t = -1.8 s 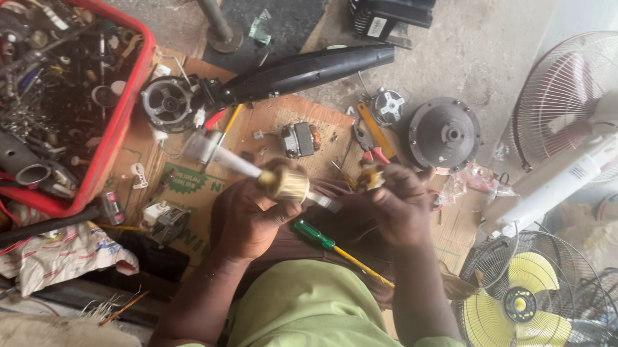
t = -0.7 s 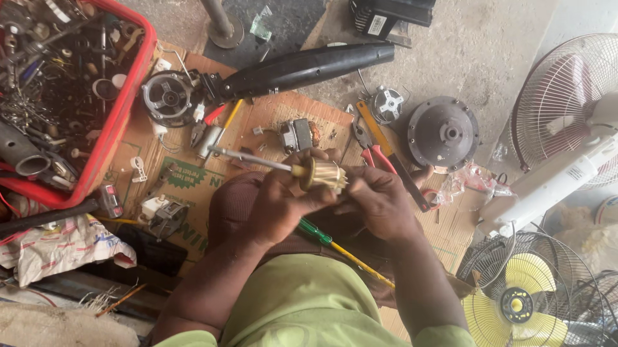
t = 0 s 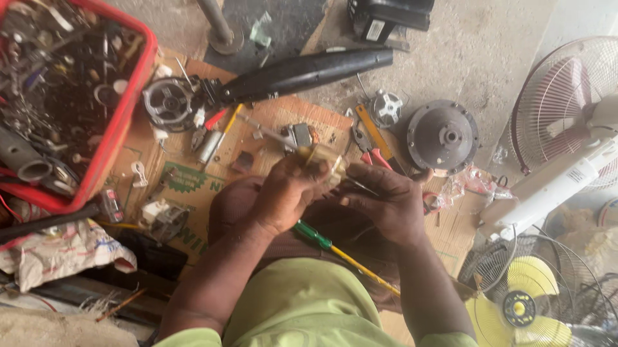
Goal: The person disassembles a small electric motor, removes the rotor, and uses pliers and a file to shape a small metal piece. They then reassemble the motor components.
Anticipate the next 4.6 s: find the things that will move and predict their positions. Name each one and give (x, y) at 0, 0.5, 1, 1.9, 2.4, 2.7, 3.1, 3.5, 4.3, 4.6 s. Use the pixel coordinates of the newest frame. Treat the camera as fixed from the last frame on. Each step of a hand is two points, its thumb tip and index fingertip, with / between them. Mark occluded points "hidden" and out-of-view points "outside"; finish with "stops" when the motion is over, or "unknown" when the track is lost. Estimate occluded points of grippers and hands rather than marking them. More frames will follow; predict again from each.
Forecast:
motor rotor with long steel shaft: (323, 165) (323, 158) (320, 162) (390, 164) (349, 151) (342, 138) stops
motor stator with copper windings: (298, 136) (298, 136) (298, 136) (301, 135) (306, 145) (329, 178) (318, 157) (335, 169) (334, 176) (328, 169)
left hand: (325, 163)/(331, 155) (332, 160)/(334, 155) (343, 183)/(324, 164) (324, 127)/(271, 125) (297, 148)/(302, 125) (313, 183)/(311, 131) (341, 187)/(307, 127) (319, 158)/(330, 139) (327, 159)/(318, 155) (330, 156)/(331, 172)
right hand: (347, 199)/(350, 171) (346, 194)/(355, 163) (356, 191)/(348, 162) (392, 170)/(392, 159) (353, 149)/(349, 147) (330, 148)/(333, 144) (333, 210)/(346, 146) (339, 207)/(361, 148) (353, 191)/(353, 176) (340, 189)/(352, 160)

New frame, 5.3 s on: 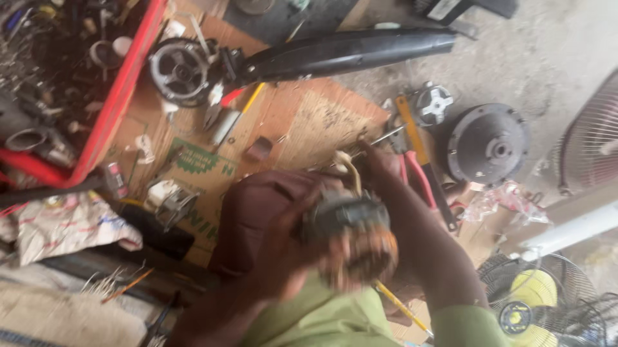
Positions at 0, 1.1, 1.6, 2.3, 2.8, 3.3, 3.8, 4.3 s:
motor rotor with long steel shaft: (355, 154) (356, 194) (322, 179) (316, 177) (313, 189) (345, 248) (320, 179) (317, 171)
motor stator with copper windings: (348, 239) (315, 170) (315, 169) (311, 174) (311, 186) (328, 219) (321, 176) (318, 170)
left hand: (337, 246)/(340, 193) (297, 157)/(305, 142) (301, 157)/(304, 139) (299, 157)/(310, 145) (299, 166)/(311, 145) (324, 228)/(329, 178) (301, 154)/(318, 158) (299, 148)/(320, 148)
right hand: (362, 137)/(365, 156) (363, 205)/(375, 180) (322, 193)/(327, 184) (327, 189)/(329, 178) (392, 184)/(402, 162) (430, 199)/(428, 187) (360, 200)/(371, 170) (346, 166)/(340, 155)

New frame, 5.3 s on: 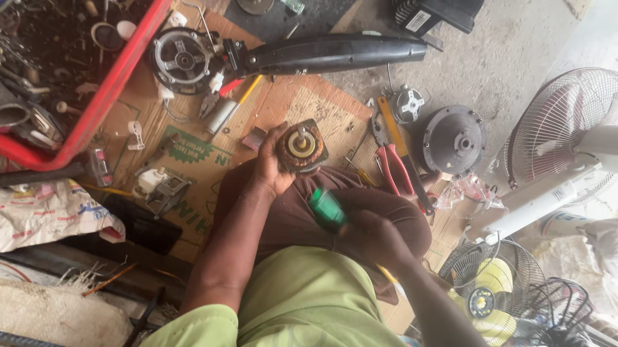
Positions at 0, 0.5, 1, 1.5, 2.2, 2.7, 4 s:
motor rotor with long steel shaft: (302, 144) (310, 147) (313, 150) stops
screwdriver with green handle and yellow shaft: (355, 239) (348, 190) (368, 226) (357, 175) (379, 158) (387, 207) (347, 238)
left hand: (282, 120)/(309, 125) (295, 116)/(316, 123) (296, 122)/(309, 130) (295, 121)/(305, 126) (295, 128)/(300, 124) (303, 125)/(306, 121) (301, 131)/(299, 127)
right hand: (343, 229)/(340, 219) (364, 220)/(356, 217) (395, 216)/(384, 198) (399, 167)/(390, 171) (373, 188)/(371, 172) (379, 220)/(374, 213) (350, 172)/(352, 168)

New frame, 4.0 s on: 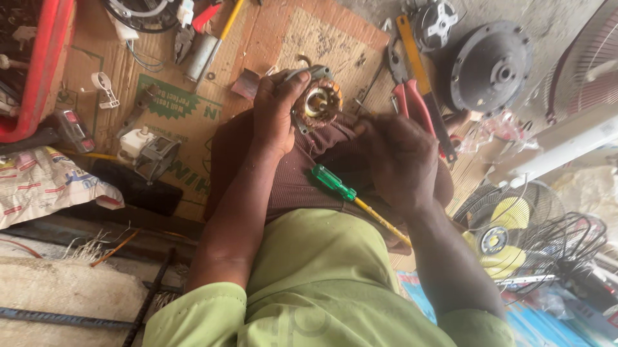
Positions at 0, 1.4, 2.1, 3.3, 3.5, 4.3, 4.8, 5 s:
motor rotor with long steel shaft: (318, 100) (313, 89) (314, 87) (318, 95) (318, 97) (318, 99) (305, 99) (300, 110)
motor stator with copper windings: (316, 99) (310, 91) (311, 89) (307, 96) (309, 95) (307, 97) (302, 96) (298, 107)
left hand: (300, 73)/(298, 67) (290, 62)/(310, 72) (290, 63)/(308, 73) (303, 84)/(294, 78) (304, 81)/(299, 77) (299, 83)/(295, 77) (286, 80)/(295, 71) (277, 87)/(285, 79)
right hand: (362, 127)/(363, 122) (339, 82)/(358, 68) (330, 85)/(336, 66) (376, 95)/(384, 130) (369, 100)/(382, 131) (365, 106)/(377, 132) (419, 63)/(439, 39) (420, 39)/(442, 29)

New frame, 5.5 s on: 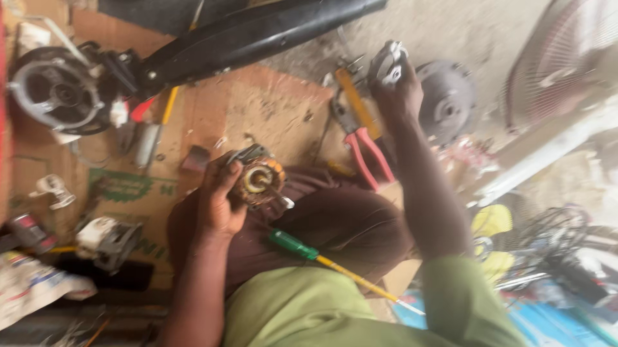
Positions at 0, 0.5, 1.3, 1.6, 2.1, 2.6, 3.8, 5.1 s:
motor rotor with long steel shaft: (258, 179) (257, 169) (270, 165) (272, 165) (271, 169) (277, 171) (272, 170) (285, 170)
motor stator with copper windings: (256, 177) (254, 170) (258, 165) (260, 165) (257, 167) (256, 167) (259, 163) (275, 165)
silver motor end cover: (389, 66) (432, 167) (321, 176) (316, 180) (305, 177) (290, 175) (272, 168) (291, 171)
left hand: (236, 164)/(248, 153) (234, 155)/(245, 142) (250, 153)/(251, 141) (251, 154)/(251, 144) (256, 157)/(261, 147) (258, 156)/(247, 140) (239, 151)/(236, 142) (261, 173)/(249, 158)
right hand: (377, 77)/(400, 50) (507, 162)/(442, 117) (309, 205)/(361, 132) (301, 213)/(332, 135) (293, 209)/(322, 142) (276, 208)/(312, 143) (271, 201)/(294, 143) (294, 205)/(297, 135)

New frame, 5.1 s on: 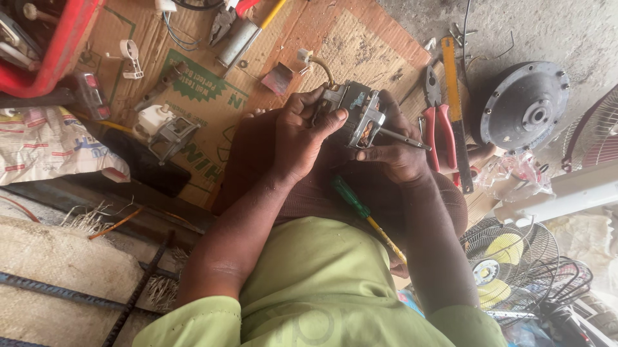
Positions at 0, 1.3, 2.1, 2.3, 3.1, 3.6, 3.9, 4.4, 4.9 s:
motor rotor with long steel shaft: (359, 120) (356, 102) (355, 113) (355, 114) (362, 106) stops
motor stator with copper windings: (351, 111) (340, 99) (342, 110) (341, 109) (349, 105) (351, 106) stops
silver motor end cover: (367, 121) (413, 111) (459, 78) stops
left hand: (339, 113)/(328, 95) (328, 77)/(330, 71) (325, 85)/(329, 79) (327, 83)/(337, 79) (354, 85)/(362, 80) (359, 92)/(366, 83) stops
right hand: (360, 156)/(377, 91) (396, 131)/(429, 83) (399, 117)/(400, 103) (371, 122)/(374, 102) (358, 109)/(361, 90) (363, 106)/(362, 102) (363, 112)/(359, 104) (366, 113)/(364, 103) (376, 114)/(384, 100)

